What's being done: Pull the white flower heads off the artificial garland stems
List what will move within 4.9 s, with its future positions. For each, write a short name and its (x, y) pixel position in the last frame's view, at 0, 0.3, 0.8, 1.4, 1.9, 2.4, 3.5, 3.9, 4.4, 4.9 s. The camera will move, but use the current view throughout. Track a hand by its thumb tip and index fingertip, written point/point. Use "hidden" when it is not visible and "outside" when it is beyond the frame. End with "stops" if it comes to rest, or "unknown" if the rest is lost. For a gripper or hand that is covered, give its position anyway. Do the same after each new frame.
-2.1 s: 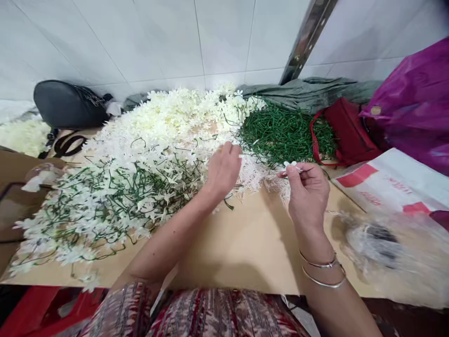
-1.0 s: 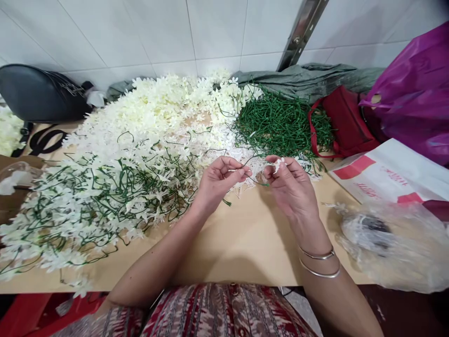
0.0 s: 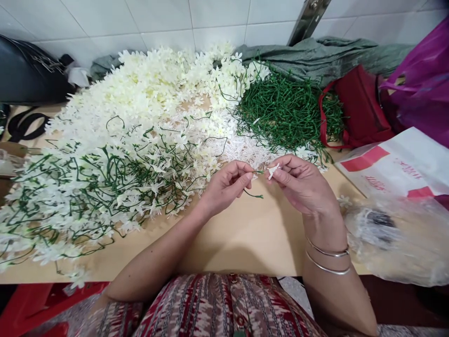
thin green stem: (250, 187) (249, 193) (248, 198) (251, 204) (252, 205) (253, 204) (251, 204) (250, 204) (252, 201) (252, 200)
small white flower head: (273, 171) (268, 175) (261, 179) (266, 187) (268, 186) (265, 184) (260, 186) (260, 187) (266, 185) (264, 185)
left hand: (257, 176)/(252, 175) (261, 177)/(254, 177) (261, 180)/(254, 184) (266, 187)/(260, 191) (265, 187)/(261, 191) (264, 186)/(259, 191) stops
right hand: (272, 171)/(272, 169) (264, 175)/(265, 175) (260, 178)/(264, 183) (265, 188)/(269, 188) (268, 187)/(271, 187) (263, 186)/(269, 189) (262, 186)/(265, 188) (260, 187)/(266, 191) (264, 188)/(268, 187) (262, 185)/(266, 187)

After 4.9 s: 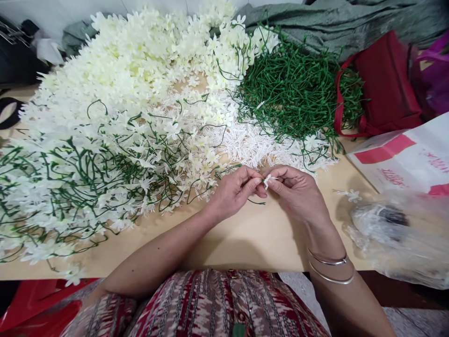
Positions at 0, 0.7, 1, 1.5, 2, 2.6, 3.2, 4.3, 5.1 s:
thin green stem: (253, 198) (250, 199) (251, 201) (260, 197) (259, 208) (255, 202) (255, 202) (255, 202) (268, 200)
small white flower head: (267, 182) (266, 183) (266, 185) (280, 197) (278, 195) (289, 215) stops
small white flower head: hidden hidden hidden hidden hidden hidden (237, 163) (257, 169) (288, 154)
left hand: (266, 180)/(260, 185) (265, 182)/(260, 189) (265, 184)/(260, 188) (271, 197)/(274, 191) (267, 194)/(268, 194) (257, 181)/(251, 180) (241, 164)/(241, 166) (255, 173)/(256, 172) (270, 222)/(265, 222)
right hand: (265, 181)/(269, 183) (263, 183)/(268, 186) (263, 185)/(269, 186) (282, 162)/(285, 158) (280, 156)/(279, 161) (288, 152)/(290, 154) (274, 161)/(277, 155) (254, 168)/(255, 165) (284, 157)/(290, 153)

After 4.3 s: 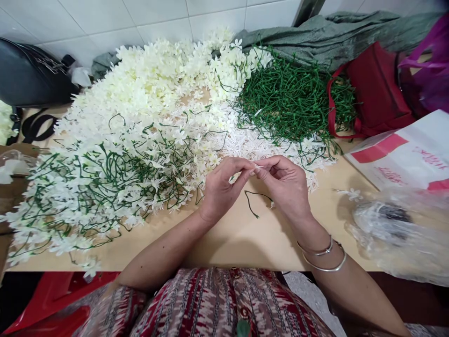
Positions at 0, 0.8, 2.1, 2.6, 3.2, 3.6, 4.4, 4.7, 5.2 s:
thin green stem: (253, 198) (268, 198) (254, 180) (253, 180) (259, 176) (258, 179) (257, 179) (254, 178) (178, 185)
small white flower head: (281, 204) (281, 204) (263, 189) (262, 187) (262, 189) (262, 189) (265, 190) hidden hidden
small white flower head: (255, 168) (283, 155) (260, 172) (256, 174) (263, 172) (260, 175) (260, 178) (262, 172) (208, 184)
left hand: (253, 171)/(254, 170) (270, 219)/(265, 220) (259, 175)/(254, 180) (258, 175)/(253, 178) (258, 178)/(260, 178) (259, 178)/(258, 186) (261, 180)/(261, 185) (260, 174)/(253, 183) (190, 186)/(187, 185)
right hand: (252, 167)/(254, 165) (279, 157)/(285, 153) (258, 176)/(262, 177) (254, 176)/(259, 176) (262, 175)/(267, 174) (258, 177)/(265, 177) (257, 181)/(264, 178) (284, 168)/(281, 165) (230, 200)/(236, 198)

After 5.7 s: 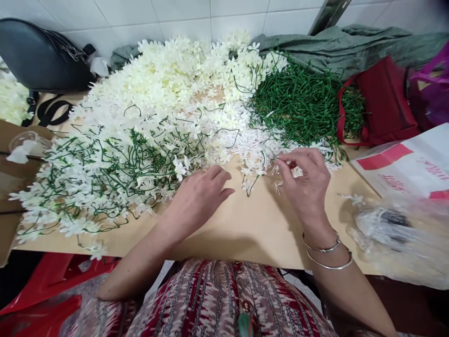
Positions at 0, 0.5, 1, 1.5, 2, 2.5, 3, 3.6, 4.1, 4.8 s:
left hand: (231, 190)/(227, 182) (264, 170)/(257, 163) (261, 170)/(254, 180) (257, 171)/(258, 158) (245, 167)/(251, 157) (252, 163)/(240, 174) (259, 169)/(258, 171) (266, 173)/(258, 177) (238, 148)/(232, 152) (257, 184)/(253, 179)
right hand: (278, 160)/(277, 161) (265, 170)/(261, 172) (302, 151)/(296, 159) (275, 163)/(269, 165) (282, 163)/(282, 166) (285, 158)/(288, 155) (283, 158)/(293, 152) (260, 176)/(266, 169) (299, 155)/(295, 153) (293, 156)/(290, 156)

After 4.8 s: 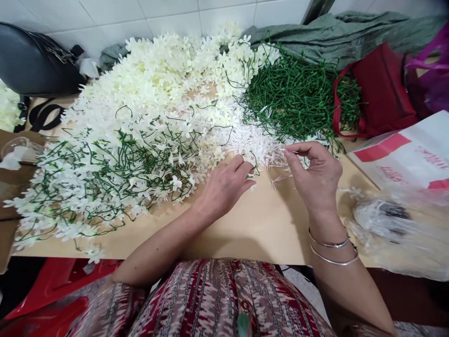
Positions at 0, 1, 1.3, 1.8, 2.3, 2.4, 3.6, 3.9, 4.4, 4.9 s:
bent green stem: (253, 168) (247, 162) (248, 161) (250, 167) (248, 162) (251, 165) stops
small white flower head: hidden (254, 168) (255, 166) (258, 167) (269, 161) (279, 156) (288, 152) (278, 163) (273, 169) (268, 171)
thin green stem: hidden hidden hidden hidden hidden hidden hidden (253, 164) (260, 172) (259, 174)
left hand: (253, 181)/(248, 176) (261, 165)/(259, 165) (257, 167)/(257, 164) (250, 171)/(254, 169) (238, 157)/(241, 152) (241, 158)/(244, 153) unknown
right hand: (287, 152)/(284, 152) (256, 168)/(260, 170) (253, 169)/(260, 162) (254, 168)/(255, 161) (267, 161)/(273, 163) (276, 157)/(284, 158) (283, 151)/(291, 151) (276, 163)/(278, 161) (269, 169)/(269, 168) (264, 172)/(267, 173)

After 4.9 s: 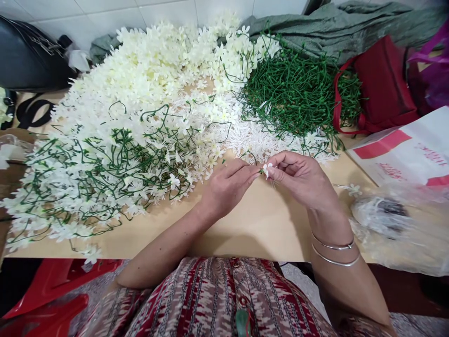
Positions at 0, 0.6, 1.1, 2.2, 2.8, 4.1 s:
small white flower head: (267, 169) (262, 172) (260, 174) (262, 176) (263, 176) (285, 203)
thin green stem: (258, 172) (255, 174) (254, 177) (256, 178) (256, 178) (274, 201)
left hand: (256, 177)/(260, 171) (256, 178)/(261, 175) (257, 179)/(263, 176) (258, 181)/(260, 183) (258, 180)/(259, 181) (272, 205)/(277, 200)
right hand: (263, 170)/(266, 171) (259, 172)/(263, 172) (257, 175)/(265, 179) (259, 178)/(263, 179) (264, 177)/(264, 172) (279, 168)/(286, 169)

